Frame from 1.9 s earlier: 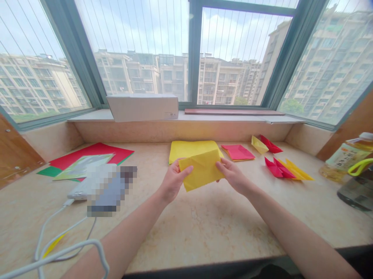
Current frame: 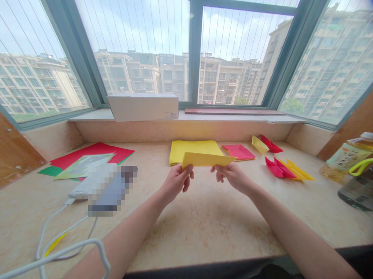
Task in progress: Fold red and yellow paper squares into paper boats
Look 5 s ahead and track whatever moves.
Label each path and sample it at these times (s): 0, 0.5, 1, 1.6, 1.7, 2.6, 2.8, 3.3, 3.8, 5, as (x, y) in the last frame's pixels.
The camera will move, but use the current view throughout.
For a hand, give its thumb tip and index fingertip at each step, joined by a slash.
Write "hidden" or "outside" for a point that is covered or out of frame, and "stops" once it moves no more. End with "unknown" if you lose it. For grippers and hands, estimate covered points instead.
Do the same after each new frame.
yellow folded paper sheet: (207, 160) (208, 179) (205, 175) (207, 172) (207, 174) (203, 169) (202, 167) (203, 167) (201, 161) (194, 159)
left hand: (195, 165)/(194, 176) (197, 169)/(193, 162) (193, 166)/(189, 167) (199, 171)/(198, 175) (200, 171)/(198, 175) (185, 160)/(194, 159) (190, 163)/(191, 157) (179, 158)/(177, 153) (179, 157)/(176, 152) (191, 165)/(194, 157)
right hand: (214, 166)/(213, 172) (217, 169)/(211, 164) (217, 163)/(210, 160) (220, 160)/(218, 174) (220, 161)/(219, 174) (214, 169)/(216, 155) (214, 169)/(215, 161) (231, 153)/(217, 153) (217, 162)/(218, 152) (209, 182)/(198, 177)

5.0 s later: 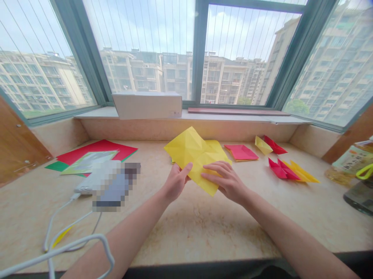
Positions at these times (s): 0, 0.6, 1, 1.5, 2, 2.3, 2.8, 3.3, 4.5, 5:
yellow folded paper sheet: (197, 157) (200, 150) (203, 155) (204, 157) (206, 159) (209, 160) (211, 184) (206, 178) (209, 159) (211, 154)
left hand: (194, 163)/(197, 156) (205, 178)/(208, 164) (204, 172)/(207, 167) (201, 167)/(206, 170) (196, 165)/(207, 171) (196, 163)/(200, 165) (200, 169)/(200, 169) (196, 162)/(202, 169) (193, 162)/(196, 158) (192, 159)/(193, 157)
right hand: (212, 181)/(201, 175) (216, 169)/(213, 169) (213, 173)/(211, 168) (210, 171)/(214, 157) (213, 170)/(211, 164) (214, 172)/(210, 167) (226, 158)/(219, 163) (224, 157)/(219, 157) (227, 155)/(223, 153) (231, 153)/(225, 153)

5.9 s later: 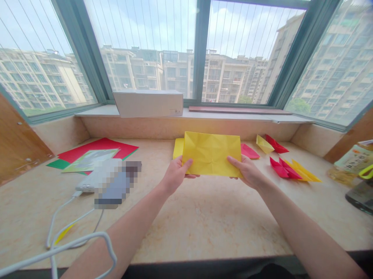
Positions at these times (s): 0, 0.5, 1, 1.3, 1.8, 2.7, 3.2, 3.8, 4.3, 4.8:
yellow folded paper sheet: (212, 154) (212, 156) (213, 168) (210, 175) (204, 186) (205, 190) (219, 181) (218, 168) (217, 167) (212, 164)
left hand: (195, 159)/(195, 159) (193, 159)/(193, 151) (198, 169)/(202, 155) (198, 166)/(204, 159) (203, 169)/(199, 160) (203, 167)/(201, 170) (207, 174)/(202, 176) (209, 172)/(208, 173) (209, 172)/(210, 173) (212, 178)/(213, 179)
right hand: (228, 158)/(223, 158) (227, 162)/(223, 158) (224, 165)/(219, 157) (223, 167)/(216, 160) (217, 179)/(208, 170) (220, 178)/(212, 174) (229, 153)/(228, 143) (220, 163)/(225, 144) (216, 170)/(225, 145) (214, 169)/(219, 148)

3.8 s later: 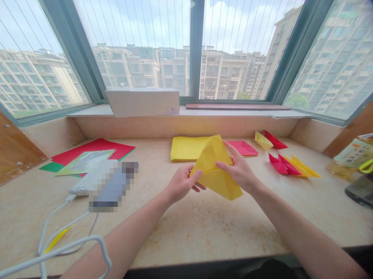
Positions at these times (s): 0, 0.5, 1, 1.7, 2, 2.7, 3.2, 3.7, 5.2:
yellow folded paper sheet: (215, 167) (214, 166) (209, 163) (199, 163) (201, 160) (201, 162) (198, 166) (195, 166) (205, 159)
left hand: (206, 172)/(205, 173) (206, 172)/(208, 172) (210, 177)/(211, 178) (208, 173)/(208, 173) (206, 172)/(209, 174) (206, 172)/(207, 175) (206, 173)/(209, 173) (194, 161)/(199, 160) (192, 162)/(193, 153)
right hand: (217, 162)/(222, 142) (213, 169)/(222, 143) (211, 168)/(217, 147) (212, 171)/(205, 158) (211, 167)/(216, 149) (212, 169)/(209, 161) (213, 175)/(202, 168) (210, 178)/(198, 170) (222, 157)/(217, 149)

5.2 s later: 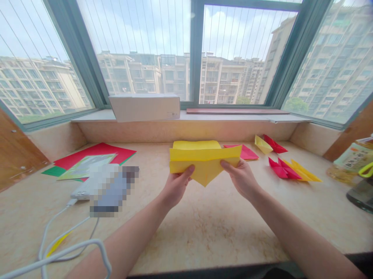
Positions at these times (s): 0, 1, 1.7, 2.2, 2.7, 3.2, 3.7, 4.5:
yellow folded paper sheet: (205, 163) (207, 160) (203, 158) (206, 159) (207, 157) (204, 152) (207, 166) (203, 163)
left hand: (193, 166)/(194, 157) (191, 164)/(189, 164) (188, 164)/(186, 160) (192, 170)/(191, 166) (191, 168)/(195, 166) (191, 165)/(186, 158) (207, 183)/(206, 173) (200, 174)/(198, 170)
right hand: (222, 162)/(217, 153) (225, 159)/(224, 159) (224, 158)/(220, 157) (230, 156)/(226, 152) (229, 157)/(223, 150) (227, 158)/(228, 155) (225, 158)/(234, 144) (226, 160)/(224, 158)

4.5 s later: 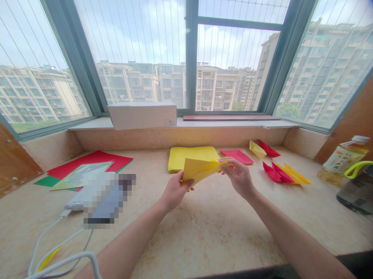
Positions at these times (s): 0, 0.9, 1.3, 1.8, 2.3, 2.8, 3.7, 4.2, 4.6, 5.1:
yellow folded paper sheet: (199, 169) (201, 170) (202, 169) (202, 169) (202, 170) (198, 170) (201, 173) (204, 158) stops
left hand: (196, 180)/(195, 177) (195, 181)/(196, 177) (192, 180)/(193, 179) (191, 178)/(194, 176) (190, 178)/(194, 177) (197, 178)/(196, 176) (199, 181)/(200, 181) (186, 168)/(181, 160) (181, 164)/(183, 166) (180, 164)/(178, 161)
right hand: (222, 166)/(220, 164) (223, 163)/(222, 164) (222, 163)/(219, 160) (222, 166)/(221, 163) (221, 165)/(222, 158) (221, 168)/(216, 162) (219, 169)/(217, 176) (225, 160)/(222, 168) (223, 162)/(220, 168) (222, 164)/(218, 169)

